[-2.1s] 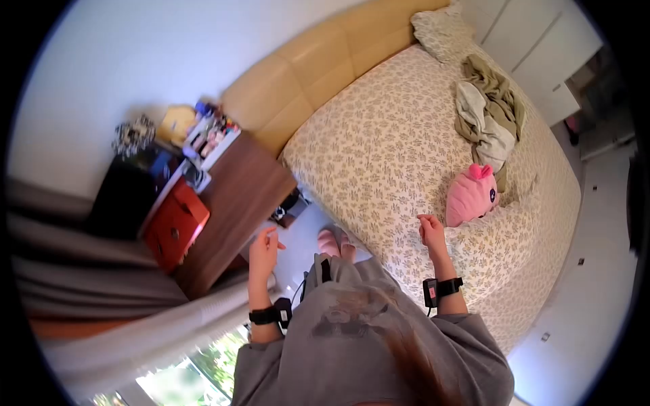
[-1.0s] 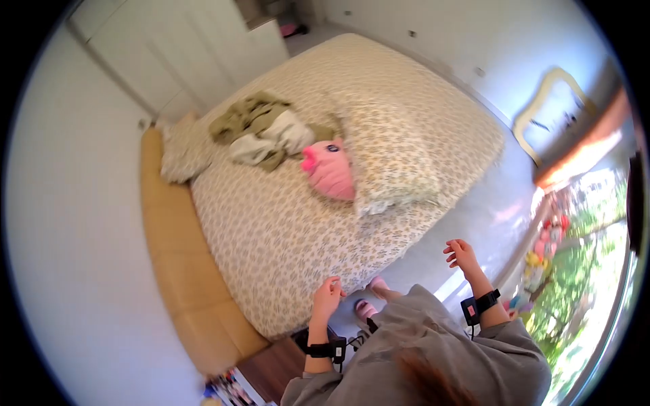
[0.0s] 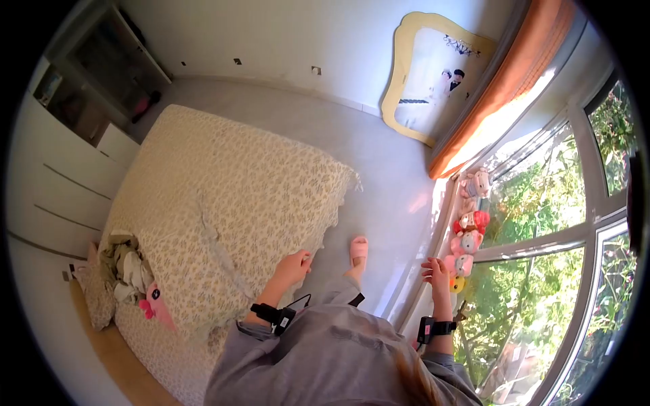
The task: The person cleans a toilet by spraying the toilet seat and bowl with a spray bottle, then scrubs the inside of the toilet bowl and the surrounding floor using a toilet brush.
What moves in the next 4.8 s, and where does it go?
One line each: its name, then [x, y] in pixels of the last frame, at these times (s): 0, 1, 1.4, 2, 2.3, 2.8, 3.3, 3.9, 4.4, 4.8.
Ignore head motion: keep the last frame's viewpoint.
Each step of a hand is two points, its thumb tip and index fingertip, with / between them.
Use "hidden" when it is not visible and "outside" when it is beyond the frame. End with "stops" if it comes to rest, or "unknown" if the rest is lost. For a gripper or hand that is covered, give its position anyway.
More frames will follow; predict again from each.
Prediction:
left hand: [311, 259]/[311, 253] [289, 97]/[290, 100] [250, 67]/[248, 70] [196, 63]/[192, 68] [177, 71]/[174, 76] [154, 66]/[153, 69] [131, 83]/[130, 86] [113, 87]/[112, 89] [104, 93]/[104, 95] [95, 100]/[96, 101]
right hand: [438, 256]/[431, 256] [360, 58]/[359, 62] [299, 31]/[299, 36] [221, 38]/[221, 41] [202, 44]/[203, 46] [179, 47]/[180, 49] [144, 64]/[145, 66] [123, 78]/[123, 79] [113, 88]/[114, 89] [103, 98]/[103, 100]

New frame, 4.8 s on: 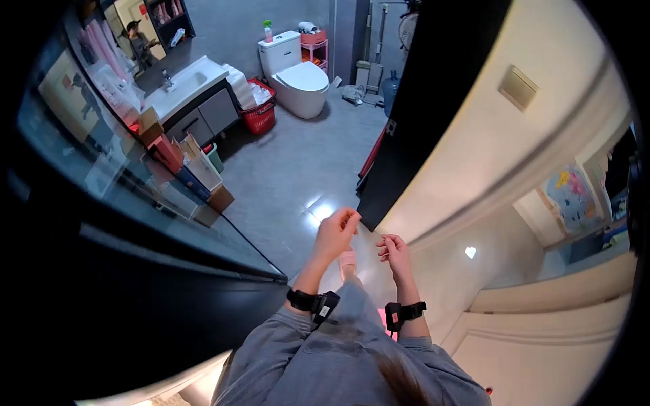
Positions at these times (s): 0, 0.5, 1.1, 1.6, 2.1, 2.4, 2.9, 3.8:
spray bottle with green nozzle: [268, 31] [268, 31] [268, 31] [268, 31] [268, 31] [268, 31] [269, 33] [300, 47]
left hand: [357, 219]/[357, 218] [344, 26]/[355, 30] [239, 12]/outside outside [251, 35]/[254, 37] [251, 40]/[253, 42] [258, 42]/[255, 45] [299, 66]/[297, 64]
right hand: [388, 235]/[382, 234] [363, 160]/[359, 161] [327, 98]/[324, 100] [317, 63]/[316, 66] [287, 39]/[289, 40] [273, 30]/[279, 27] [265, 38]/[269, 36] [303, 49]/[307, 48]

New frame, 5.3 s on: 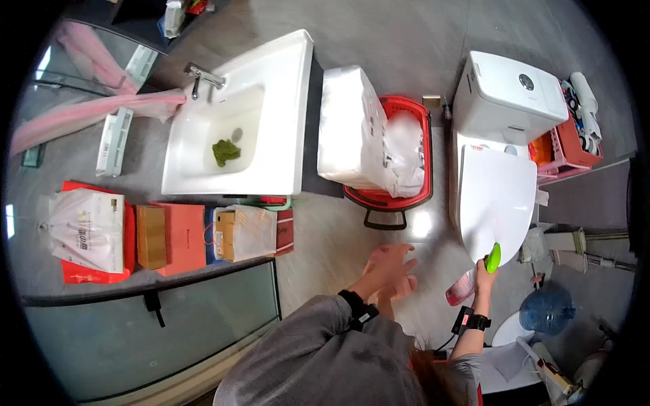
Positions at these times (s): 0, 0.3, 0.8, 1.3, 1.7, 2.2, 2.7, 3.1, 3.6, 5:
spray bottle with green nozzle: [475, 277] [460, 283] [467, 316] [495, 257] [479, 245] [463, 299] [462, 318] [455, 328] [464, 322] [522, 195]
white toilet lid: [498, 203] [498, 203] [498, 203] [498, 203] [498, 203] [498, 203] [498, 203] [498, 203] [498, 206] [524, 124]
left hand: [414, 258]/[410, 246] [416, 258]/[417, 257] [422, 266]/[424, 254] [427, 268]/[427, 256] [419, 262]/[419, 253] [431, 267]/[433, 260] [449, 255]/[447, 259] [455, 242]/[458, 242] [467, 250]/[472, 245] [508, 100]/[507, 93]
right hand: [479, 258]/[485, 252] [461, 266]/[470, 260] [473, 301]/[483, 298] [500, 238]/[510, 232] [476, 228]/[486, 219] [464, 285]/[473, 280] [462, 308]/[473, 307] [455, 320]/[466, 319] [462, 313]/[474, 310] [517, 174]/[521, 168]

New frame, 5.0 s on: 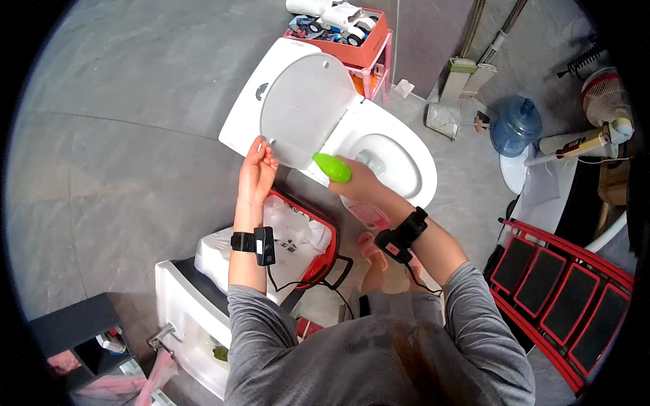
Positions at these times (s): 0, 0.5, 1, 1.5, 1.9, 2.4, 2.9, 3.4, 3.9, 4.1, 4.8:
spray bottle with green nozzle: [351, 190] [392, 198] [403, 179] [380, 216] [375, 210] [413, 179] [449, 239] [421, 250] [435, 247] [450, 241] [458, 246]
left hand: [262, 146]/[260, 133] [293, 176]/[286, 160] [338, 225]/[333, 210] [333, 233]/[328, 218] [338, 237]/[333, 223] [343, 235]/[339, 221] [371, 241]/[365, 226] [378, 267]/[370, 253] [373, 270]/[365, 255] [388, 261]/[381, 247] [405, 219]/[406, 196]
right hand: [330, 183]/[331, 166] [377, 185]/[380, 171] [391, 164]/[395, 148] [365, 207]/[366, 192] [361, 207]/[364, 188] [400, 162]/[405, 152] [442, 225]/[447, 208] [411, 244]/[413, 231] [421, 238]/[424, 227] [444, 231]/[448, 220] [451, 236]/[457, 226]

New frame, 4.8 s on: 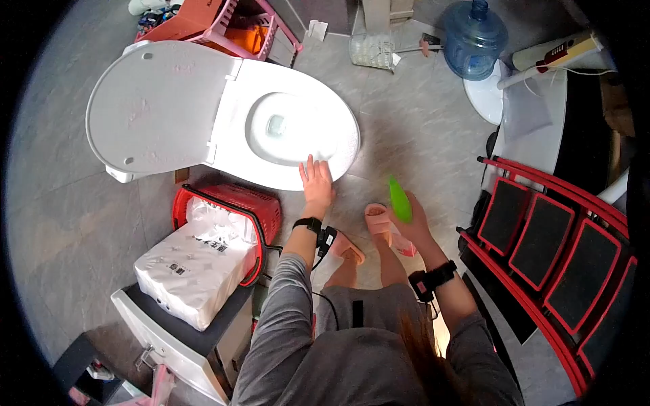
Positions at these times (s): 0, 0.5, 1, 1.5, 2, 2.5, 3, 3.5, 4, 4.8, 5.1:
spray bottle with green nozzle: [402, 216] [395, 242] [285, 200] [172, 139] [145, 169] [217, 203] [266, 151] [293, 141] [393, 182] [312, 227] [277, 216]
white toilet seat ring: [288, 126] [265, 130] [176, 107] [170, 107] stops
left hand: [330, 188]/[321, 160] [279, 198]/[268, 154] [137, 168]/[105, 153] [115, 153]/[96, 152] unknown
right hand: [388, 205]/[396, 189] [382, 229]/[387, 213] [265, 194]/[264, 157] [145, 127]/[151, 105] [114, 161]/[119, 135] [192, 196]/[199, 179] [238, 138]/[250, 120] [269, 115]/[279, 99] [365, 161]/[372, 144] [282, 222]/[283, 202] [248, 210]/[247, 192]

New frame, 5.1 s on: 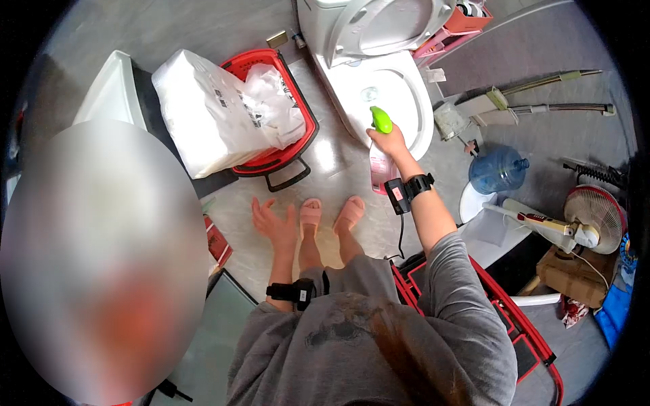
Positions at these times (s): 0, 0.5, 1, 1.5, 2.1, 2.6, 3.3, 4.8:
spray bottle with green nozzle: [382, 151] [384, 173] [395, 224] [411, 225] [448, 210] [461, 165] [469, 128] [476, 176]
left hand: [291, 204]/[270, 197] [288, 197]/[270, 189] [305, 197]/[290, 183] [372, 207]/[374, 191] [430, 205]/[434, 191] [440, 167]/[439, 153] [458, 147]/[455, 136] [480, 172]/[474, 164]
right hand: [369, 128]/[374, 119] [372, 152]/[378, 143] [394, 202]/[402, 197] [418, 211]/[418, 211] [455, 198]/[452, 192] [465, 153]/[461, 151] [471, 115]/[465, 115] [474, 172]/[480, 171]

